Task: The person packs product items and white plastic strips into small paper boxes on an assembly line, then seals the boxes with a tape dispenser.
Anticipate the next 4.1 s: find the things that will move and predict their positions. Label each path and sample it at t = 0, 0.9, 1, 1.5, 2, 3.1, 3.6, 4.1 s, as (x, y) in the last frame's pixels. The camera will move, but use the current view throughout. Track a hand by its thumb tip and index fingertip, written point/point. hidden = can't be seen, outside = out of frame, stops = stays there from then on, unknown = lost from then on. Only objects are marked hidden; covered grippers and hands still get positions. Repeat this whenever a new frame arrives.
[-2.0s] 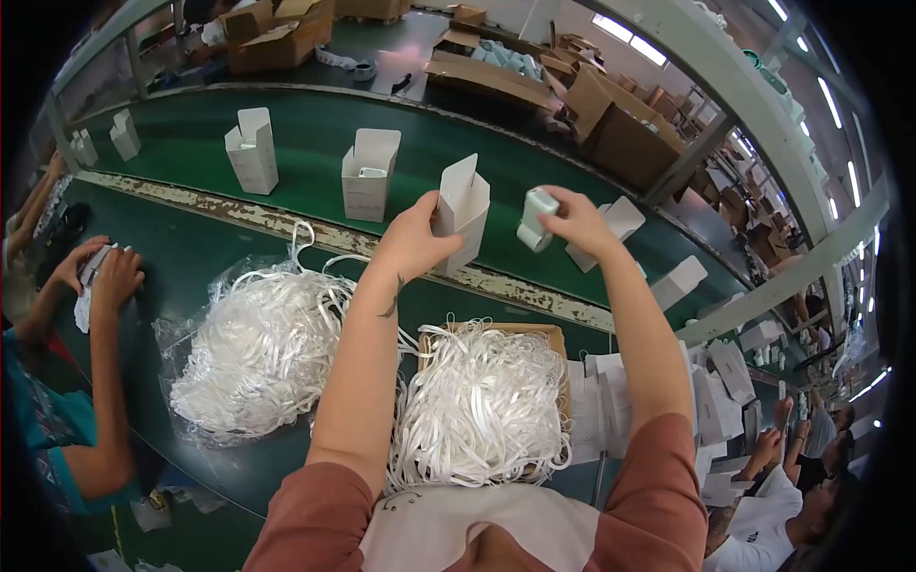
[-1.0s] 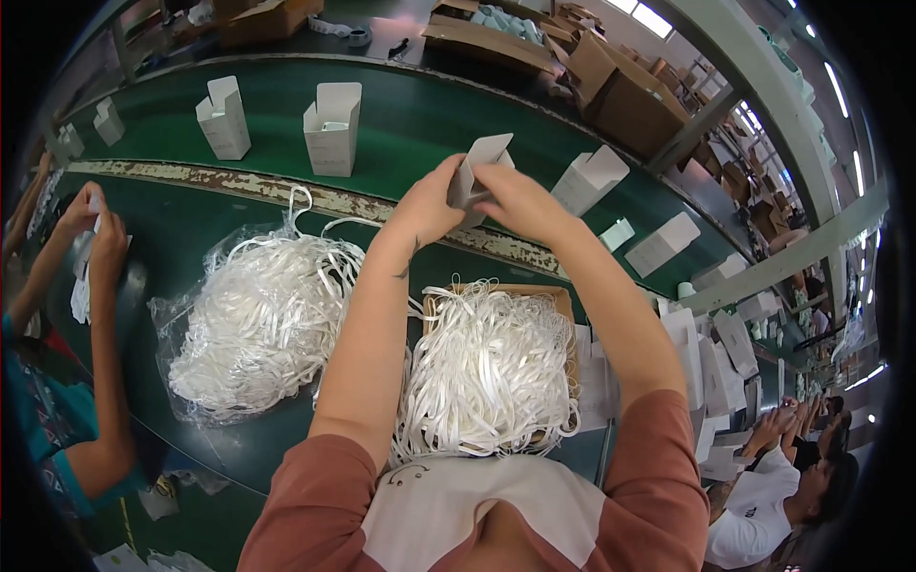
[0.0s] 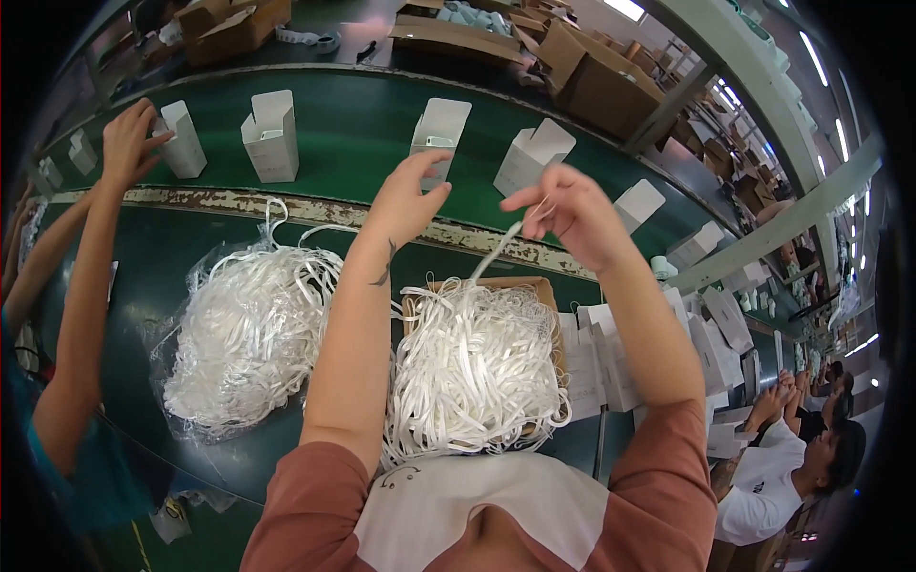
small white paper box: (532, 157) (532, 157) (532, 157) (460, 155) (434, 169) (435, 191) (451, 140) (361, 144)
mint green handheld fan: (538, 199) (538, 199) (538, 199) (538, 199) (524, 190) (436, 168) (397, 151) (367, 139)
white strap: (501, 246) (536, 104) (529, 106) hidden hidden hidden hidden hidden
left hand: (446, 187)/(448, 157) (449, 194)/(453, 164) (450, 197)/(454, 167) (444, 190)/(425, 143) (441, 196)/(422, 160) (441, 209)/(428, 165) (455, 206)/(445, 184) (471, 213)/(476, 211)
right hand: (540, 201)/(544, 210) (570, 72)/(561, 70) (558, 74)/(551, 73) (488, 168)/(486, 162) (485, 217)/(494, 192) (461, 177)/(434, 145) (454, 167)/(439, 134) (476, 268)/(457, 266)

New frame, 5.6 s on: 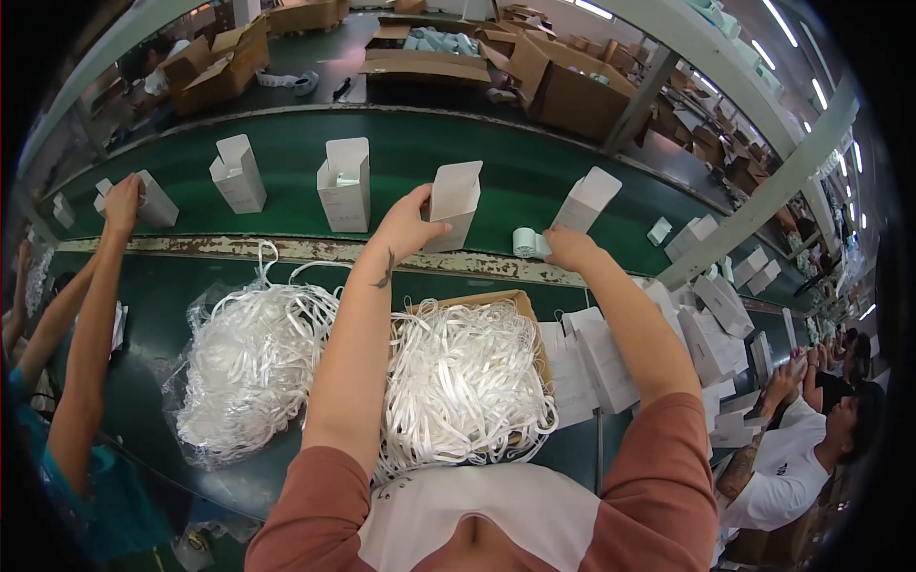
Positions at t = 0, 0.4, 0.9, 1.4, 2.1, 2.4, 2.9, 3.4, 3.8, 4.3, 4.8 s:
small white paper box: (452, 207) (444, 210) (444, 217) (444, 168) (179, 196) stops
small white paper box: (585, 202) (585, 202) (585, 202) (585, 202) (585, 202) (585, 202) (585, 202) (585, 202) (585, 202) (585, 202) (446, 178)
mint green handheld fan: (531, 243) (506, 222) (428, 203) (406, 192) (371, 176) stops
mint green handheld fan: (658, 230) (658, 230) (658, 230) (658, 230) (658, 230) (658, 230) (658, 230) (658, 230) (658, 230) (658, 230) (569, 207)
white strap: hidden hidden hidden hidden hidden (461, 289) (464, 259) (415, 226) (467, 210) hidden hidden
left hand: (447, 231)/(441, 194) (440, 235)/(434, 196) (446, 236)/(440, 195) (434, 219)/(434, 198) (439, 227)/(440, 209) (466, 268)/(467, 253) (460, 230)/(460, 230) (412, 204)/(412, 205) (453, 205)/(454, 199) (430, 182)/(417, 130) (438, 197)/(439, 158)
right hand: (548, 264)/(545, 236) (528, 239)/(532, 204) (465, 213)/(459, 189) (449, 192)/(445, 178) (444, 341)/(453, 337) (471, 296)/(478, 295) (468, 289)/(462, 290) (510, 343)/(501, 328) (482, 203)/(488, 201) (458, 156)/(457, 151) (541, 178)/(550, 167)

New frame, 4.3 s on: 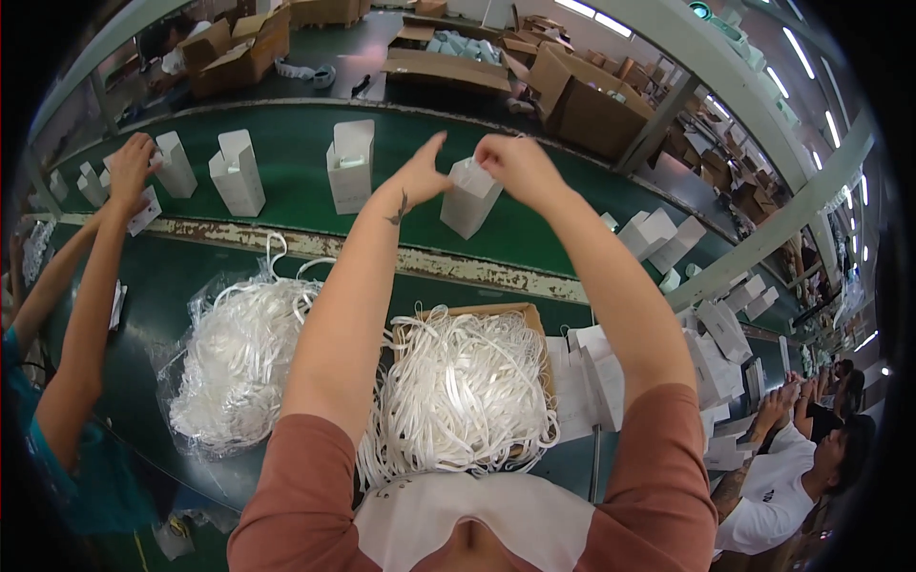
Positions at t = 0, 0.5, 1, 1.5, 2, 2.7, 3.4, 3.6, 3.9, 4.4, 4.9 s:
small white paper box: (471, 196) (470, 190) (453, 206) (443, 203) (433, 185) (428, 166) stops
small white paper box: (646, 235) (646, 235) (646, 235) (646, 235) (646, 235) (646, 235) (646, 235) (646, 235) (646, 235) (530, 200) (502, 222)
mint green handheld fan: (608, 222) (568, 215) (544, 212) (519, 189) (425, 203) (433, 189) (445, 167) (445, 167) (445, 167) (445, 167) hidden
mint green handheld fan: hidden hidden hidden hidden hidden hidden (616, 257) (616, 257) (616, 257) (616, 257) (590, 261)
white strap: hidden hidden hidden hidden hidden hidden (529, 267) (540, 252) (568, 184) hidden hidden
left hand: (454, 186)/(445, 133) (460, 202)/(464, 163) (443, 224)/(438, 186) (441, 222)/(429, 187) (445, 222)/(444, 188) (452, 175)/(450, 146) (519, 280)/(530, 264) (525, 279)/(521, 292) (523, 278)/(524, 255) (486, 240)/(484, 179) (478, 252)/(476, 211)
right hand: (486, 164)/(485, 159) (562, 194)/(571, 183) (537, 231)/(552, 222) (528, 203)/(536, 174) (449, 216)/(431, 192) (489, 332)/(494, 321) (543, 270)/(542, 277) (570, 246)/(576, 250) (580, 169)/(588, 169) (521, 216)/(514, 204) (612, 263)/(584, 245)

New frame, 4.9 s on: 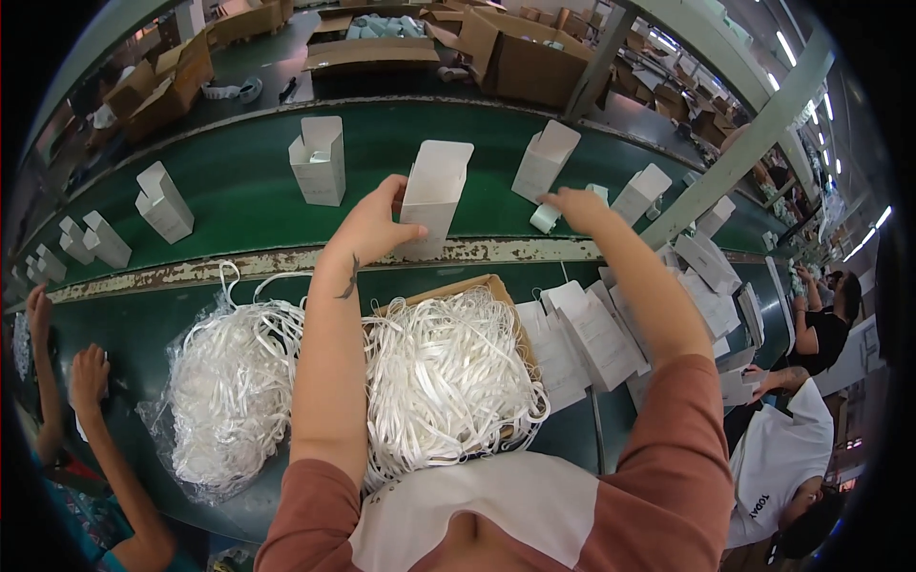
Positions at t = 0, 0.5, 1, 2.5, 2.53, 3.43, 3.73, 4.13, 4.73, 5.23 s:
small white paper box: (432, 199) (414, 193) (409, 189) (268, 190) stops
small white paper box: (544, 160) (544, 160) (544, 160) (437, 185) (431, 189) (410, 192) (406, 191) (390, 189) (360, 184) (354, 190)
mint green handheld fan: (547, 216) (496, 185) (403, 161) (267, 186) stops
mint green handheld fan: (597, 193) (597, 193) (597, 193) (597, 193) (597, 193) (597, 193) (597, 193) (484, 187) (391, 160) (337, 192)
white strap: hidden hidden hidden (472, 208) (468, 210) (441, 161) hidden hidden hidden hidden
left hand: (423, 234)/(412, 191) (406, 224)/(392, 186) (407, 221)/(390, 183) (407, 198)/(375, 146) (415, 206)/(385, 153) (409, 221)/(399, 184) (404, 218)/(393, 184) (397, 214)/(384, 182) (377, 207)/(361, 174) (377, 204)/(361, 171)
right hand: (573, 213)/(540, 200) (516, 203)/(506, 173) (414, 155)/(449, 133) (453, 174)/(450, 170) (451, 178)/(448, 175) (459, 162)/(438, 148) (490, 179)/(496, 173) (486, 207)/(500, 183) (471, 165)/(471, 131) (394, 197)/(379, 181)

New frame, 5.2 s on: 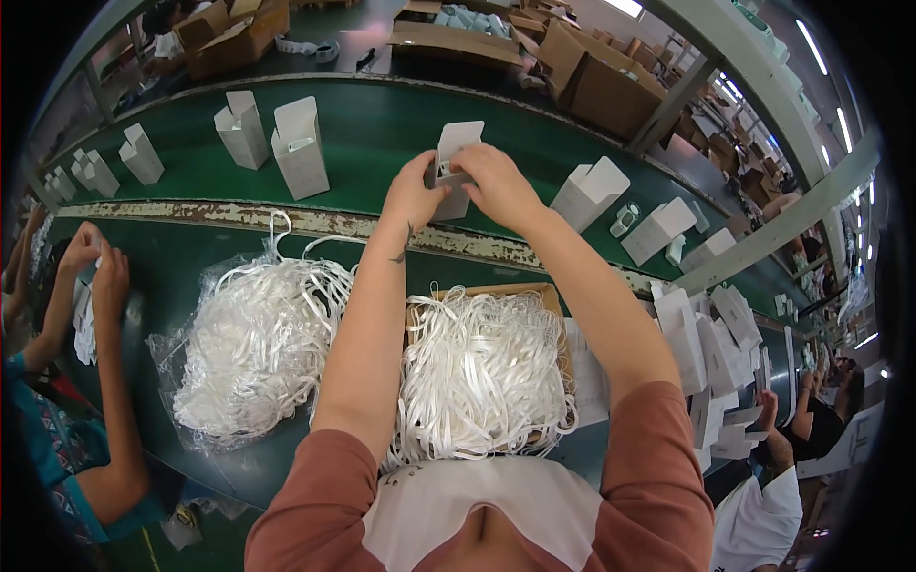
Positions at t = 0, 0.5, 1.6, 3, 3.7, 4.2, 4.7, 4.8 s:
small white paper box: (454, 172) (305, 138) stops
small white paper box: (588, 194) (588, 194) (548, 184) (481, 192) (447, 155) stops
small white paper box: (657, 232) (657, 232) (657, 232) (657, 232) (657, 232) (657, 232) (555, 196) (552, 196)
mint green handheld fan: (449, 169) (418, 151) (418, 151) (418, 151) hidden hidden hidden hidden
mint green handheld fan: (624, 220) (624, 220) (624, 220) (503, 171) (445, 153) stops
white strap: hidden hidden hidden hidden hidden (563, 270) (605, 143) (595, 137)
left hand: (447, 192)/(438, 156) (409, 163)/(397, 130) (529, 187)/(517, 135) (475, 216)/(470, 178) (456, 81)/(439, 35) (549, 180)/(544, 123) (539, 206)/(542, 154) (538, 207)/(542, 157)
right hand: (469, 189)/(458, 170) (473, 336)/(486, 326) (579, 152)/(571, 141) (505, 175)/(502, 151) (499, 310)/(507, 310) (595, 234)/(595, 244) (629, 116)/(621, 119) (623, 108)/(616, 112)

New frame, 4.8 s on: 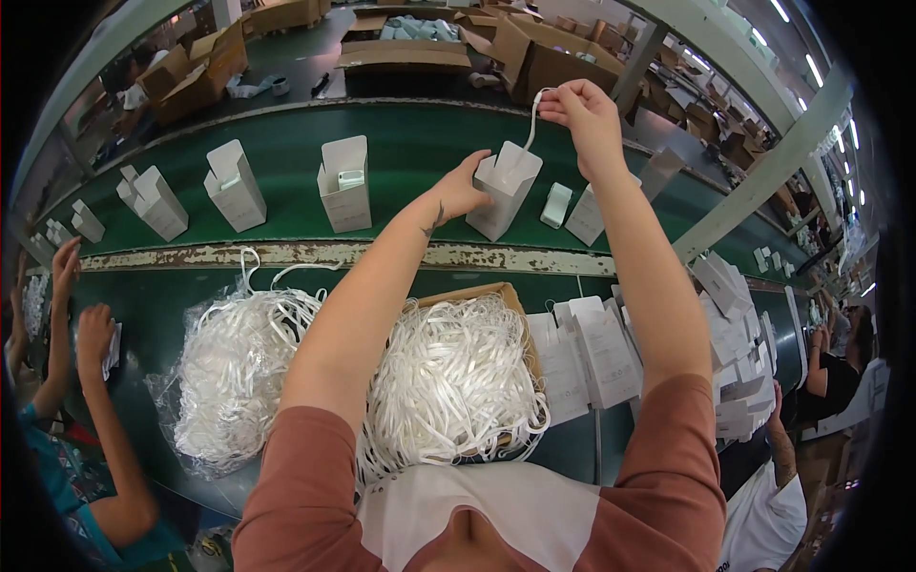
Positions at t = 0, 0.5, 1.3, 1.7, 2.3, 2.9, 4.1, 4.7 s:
small white paper box: (502, 192) (485, 190) (438, 193) (423, 187) (410, 186) (312, 183) stops
small white paper box: (587, 216) (587, 216) (587, 216) (587, 216) (587, 216) (587, 216) (461, 180) (441, 184)
mint green handheld fan: (555, 204) (543, 194) (487, 198) (504, 185) (408, 184) (315, 181) stops
mint green handheld fan: (600, 164) (600, 164) (600, 164) (600, 164) (600, 164) (600, 164) (526, 138) (512, 155)
white strap: hidden hidden hidden hidden hidden (444, 334) (462, 161) (436, 174)
left hand: (491, 205)/(491, 154) (473, 201)/(475, 156) (438, 190)/(430, 165) (425, 212)/(422, 174) (411, 209)/(408, 170) (494, 171)/(478, 117) (463, 198)/(455, 168) (438, 177)/(431, 160)
right hand: (557, 89)/(551, 94) (526, 213)/(534, 198) (488, 224)/(507, 210) (513, 188)/(521, 164) (425, 206)/(422, 202) (461, 331)/(464, 325) (523, 143)/(521, 132) (508, 164)/(519, 145)

